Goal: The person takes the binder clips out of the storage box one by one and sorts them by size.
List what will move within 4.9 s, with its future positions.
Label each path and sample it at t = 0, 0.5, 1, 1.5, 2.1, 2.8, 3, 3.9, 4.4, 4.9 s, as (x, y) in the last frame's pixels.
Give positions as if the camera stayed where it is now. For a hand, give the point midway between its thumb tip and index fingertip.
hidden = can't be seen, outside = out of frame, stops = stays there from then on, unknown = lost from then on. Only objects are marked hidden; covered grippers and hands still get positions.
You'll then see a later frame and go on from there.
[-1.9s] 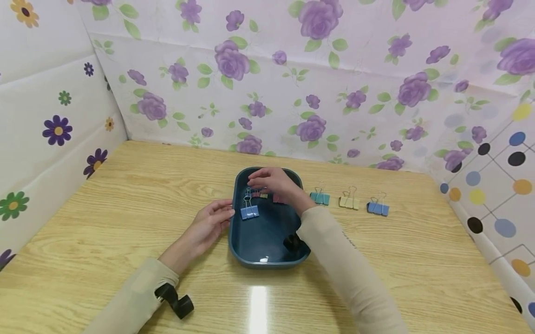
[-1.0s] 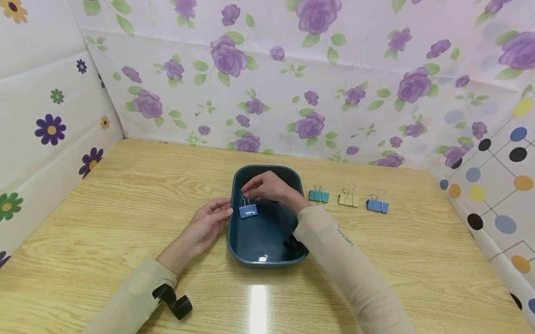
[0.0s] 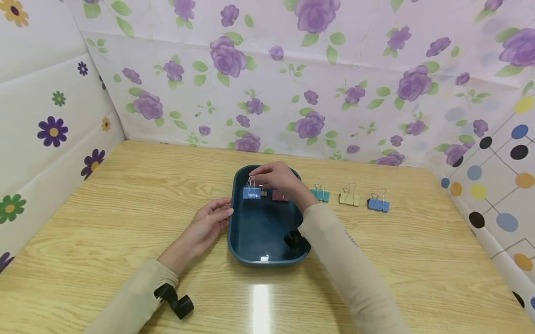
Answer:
large blue binder clip: (252, 192) (265, 179) (301, 172) (325, 187) (343, 211) (353, 221) stops
right hand: (248, 176) (261, 164) (297, 157) (320, 171) (339, 195) (349, 205) (349, 205) (355, 190) (330, 169) (299, 155)

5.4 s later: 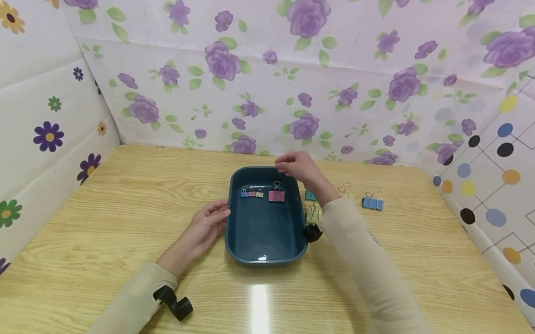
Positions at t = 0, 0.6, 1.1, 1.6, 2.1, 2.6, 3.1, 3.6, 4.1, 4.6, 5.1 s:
large pink binder clip: (277, 196) (277, 196) (276, 196) (273, 200) (270, 200) (270, 193) (279, 188) (312, 184) (346, 190) (369, 204) (375, 221)
right hand: (273, 164) (268, 172) (269, 178) (264, 186) (263, 186) (264, 179) (272, 172) (307, 168) (341, 173) (363, 187) (370, 203)

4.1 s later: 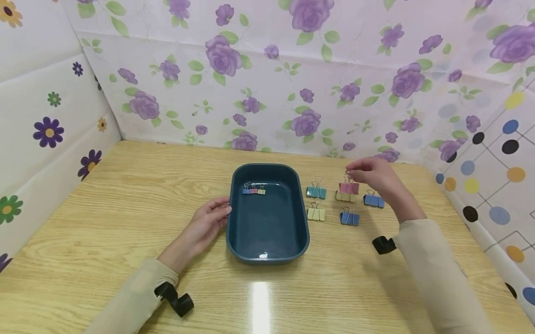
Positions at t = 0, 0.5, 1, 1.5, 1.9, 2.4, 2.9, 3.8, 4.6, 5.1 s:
large pink binder clip: (349, 187) (372, 201) (378, 219) (379, 223) stops
right hand: (343, 170) (365, 184) (372, 201) (374, 206) (374, 201) (374, 182) (346, 156) (284, 146) (258, 169) (259, 179)

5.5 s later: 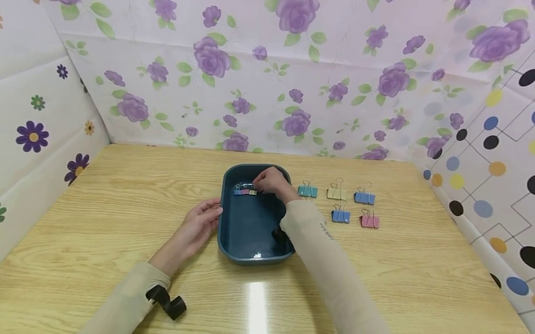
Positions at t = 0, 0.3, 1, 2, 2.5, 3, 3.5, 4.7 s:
small yellow binder clip: (252, 192) (253, 192) (251, 186) (275, 186) (296, 199) (309, 222) (311, 233) (309, 233)
right hand: (252, 184) (251, 185) (248, 180) (271, 178) (291, 189) (305, 213) (306, 224) (311, 192)

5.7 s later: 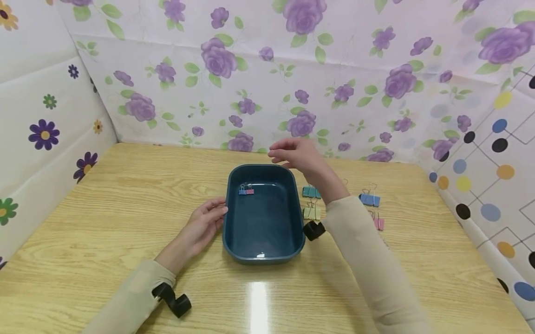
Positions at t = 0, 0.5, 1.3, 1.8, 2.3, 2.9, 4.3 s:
small pink binder clip: (250, 191) (250, 191) (250, 191) (250, 191) (249, 191) (249, 186) (299, 189)
right hand: (267, 153) (251, 162) (244, 177) (246, 182) (246, 185) (244, 179) (293, 179)

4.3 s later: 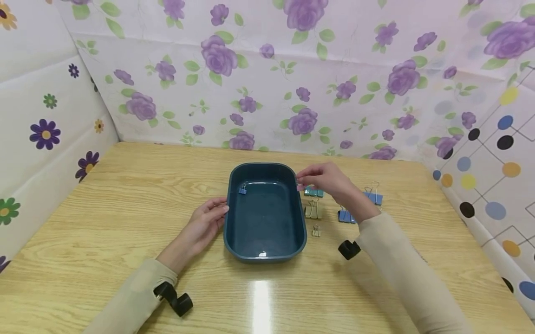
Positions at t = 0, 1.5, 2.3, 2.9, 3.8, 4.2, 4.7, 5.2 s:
small pink binder clip: (300, 187) (347, 237) stops
right hand: (294, 178) (340, 228) (344, 219) (331, 178) (280, 147) (254, 153) (244, 165) (243, 180)

